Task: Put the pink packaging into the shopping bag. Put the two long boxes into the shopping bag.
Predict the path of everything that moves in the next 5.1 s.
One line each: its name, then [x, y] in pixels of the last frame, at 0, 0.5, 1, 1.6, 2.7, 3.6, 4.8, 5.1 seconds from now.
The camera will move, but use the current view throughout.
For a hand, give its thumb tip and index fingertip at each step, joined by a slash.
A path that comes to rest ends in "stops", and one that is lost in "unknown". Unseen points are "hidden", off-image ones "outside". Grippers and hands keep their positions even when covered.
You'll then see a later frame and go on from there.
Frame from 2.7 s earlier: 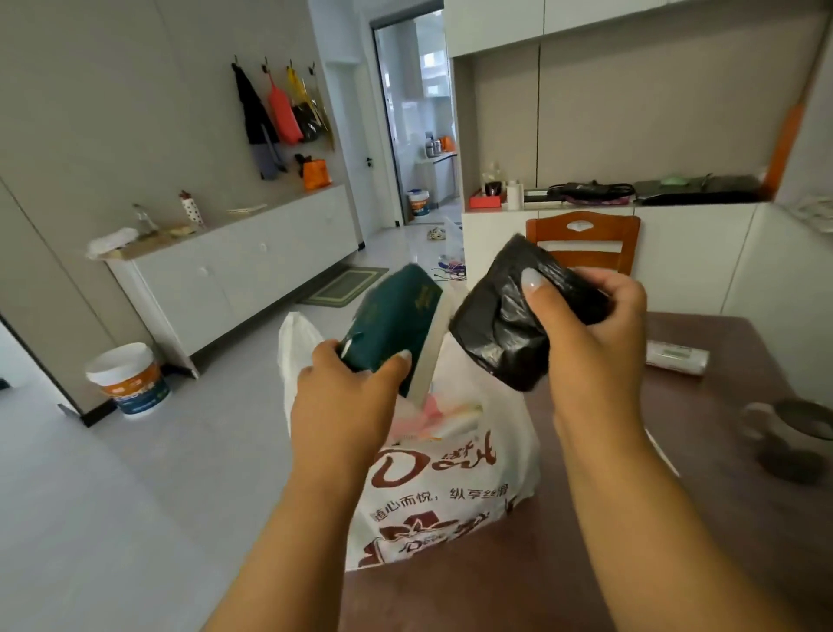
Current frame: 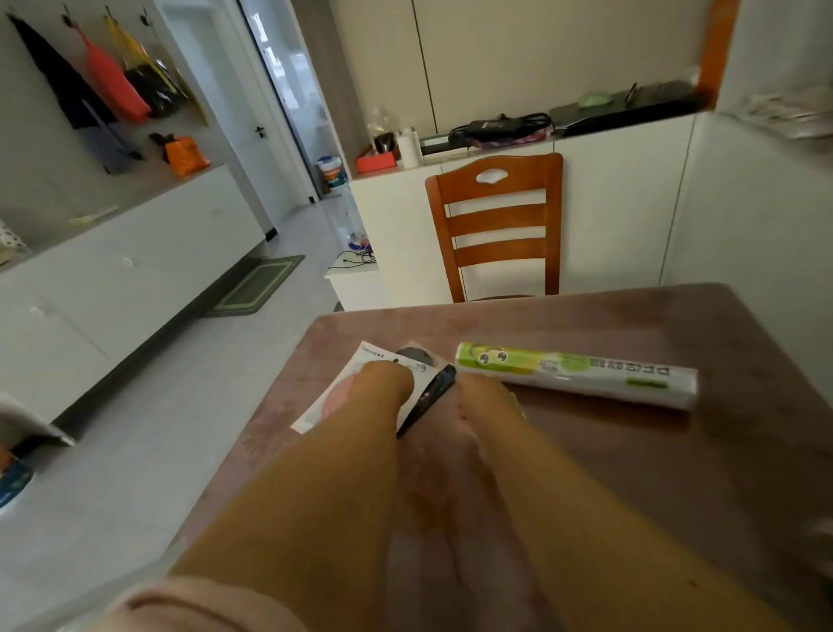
pink packaging bundle: [362, 388] [382, 405] [377, 435] [378, 421] outside outside stops
left hand: [401, 371]/[389, 371] [378, 381]/[360, 378] [359, 407]/[354, 408] [291, 413]/[286, 438] unknown

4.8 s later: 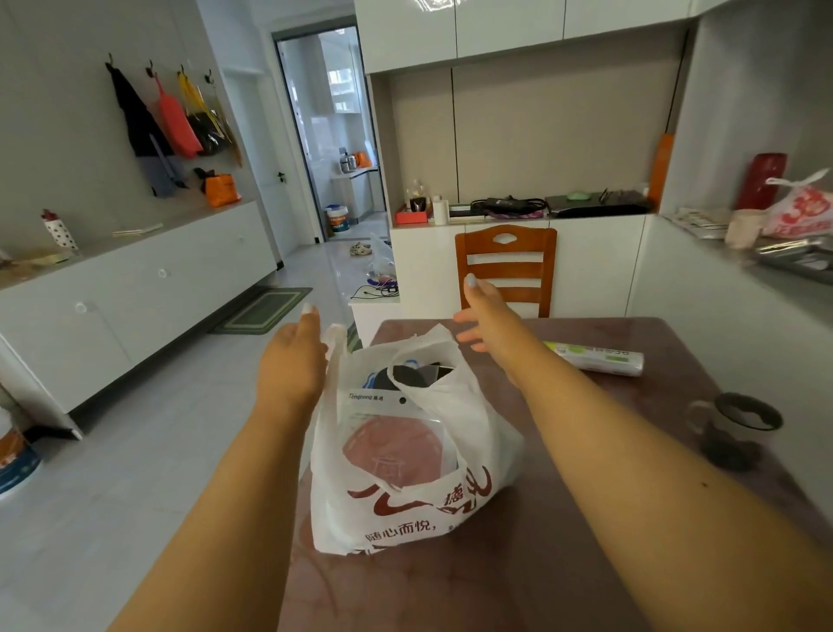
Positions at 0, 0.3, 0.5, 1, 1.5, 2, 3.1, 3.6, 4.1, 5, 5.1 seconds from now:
long mint-green box: [574, 429] [574, 429] [574, 429] [570, 443] [565, 419] [564, 407] [530, 430] [435, 553] [382, 496] [361, 398] [357, 401]
green and white plastic wrap roll: [592, 357] [592, 357] [592, 357] [592, 357] [595, 310] [609, 327] [640, 443] [498, 615] [440, 531] [423, 412] [414, 414]
white Dove shopping bag: [410, 463] [410, 463] [410, 463] [410, 463] [410, 463] [410, 463] [410, 463] [384, 470] [373, 465] [394, 471] [401, 465]
left hand: [305, 299]/[327, 332] [444, 292]/[466, 311] [548, 351]/[570, 361] [595, 411]/[585, 430] [579, 397]/[573, 405] [575, 396]/[566, 396] [499, 376]/[537, 415] [350, 353]/[337, 373] [292, 315]/[328, 341] [265, 309]/[319, 326] [263, 308]/[313, 324]
right hand: [466, 275]/[465, 279] [555, 274]/[537, 290] [606, 307]/[581, 329] [597, 373]/[579, 419] [582, 368]/[587, 346] [586, 392]/[587, 394] [532, 432]/[526, 425] [448, 519]/[437, 514] [417, 452]/[404, 462] [376, 406]/[390, 426] [406, 395]/[431, 405]

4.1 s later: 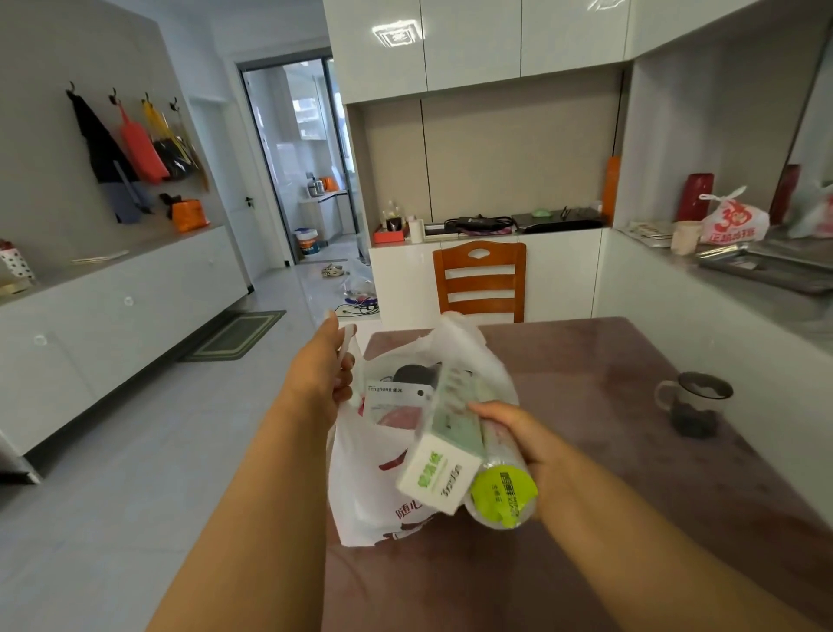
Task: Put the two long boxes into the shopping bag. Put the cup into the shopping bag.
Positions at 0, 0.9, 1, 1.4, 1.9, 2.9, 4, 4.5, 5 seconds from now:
long mint-green box: [446, 437] [405, 373] [399, 378] [615, 313] stops
green and white plastic wrap roll: [497, 456] [441, 398] [432, 401] [492, 405] [492, 405] hidden hidden hidden hidden
gray cup: [699, 404] [699, 404] [699, 404] [699, 404] [699, 402] [698, 397] [481, 345] stops
white Dove shopping bag: [391, 456] [414, 460] [419, 455] [429, 459] [484, 376] [506, 430] [520, 425] stops
left hand: [331, 313]/[357, 337] [312, 306]/[350, 324] [309, 305]/[343, 323] [325, 298]/[355, 314] [387, 180]/[408, 212] [476, 262]/[484, 287] [461, 278]/[470, 282] [464, 281]/[466, 291] [470, 277]/[470, 284]
right hand: [453, 418]/[441, 430] [398, 395]/[409, 414] [423, 385]/[444, 394] [510, 364]/[536, 355] [564, 198]/[580, 172] [674, 386]/[682, 394] [527, 334]/[535, 332] [523, 332]/[525, 333] [529, 334]/[531, 338]

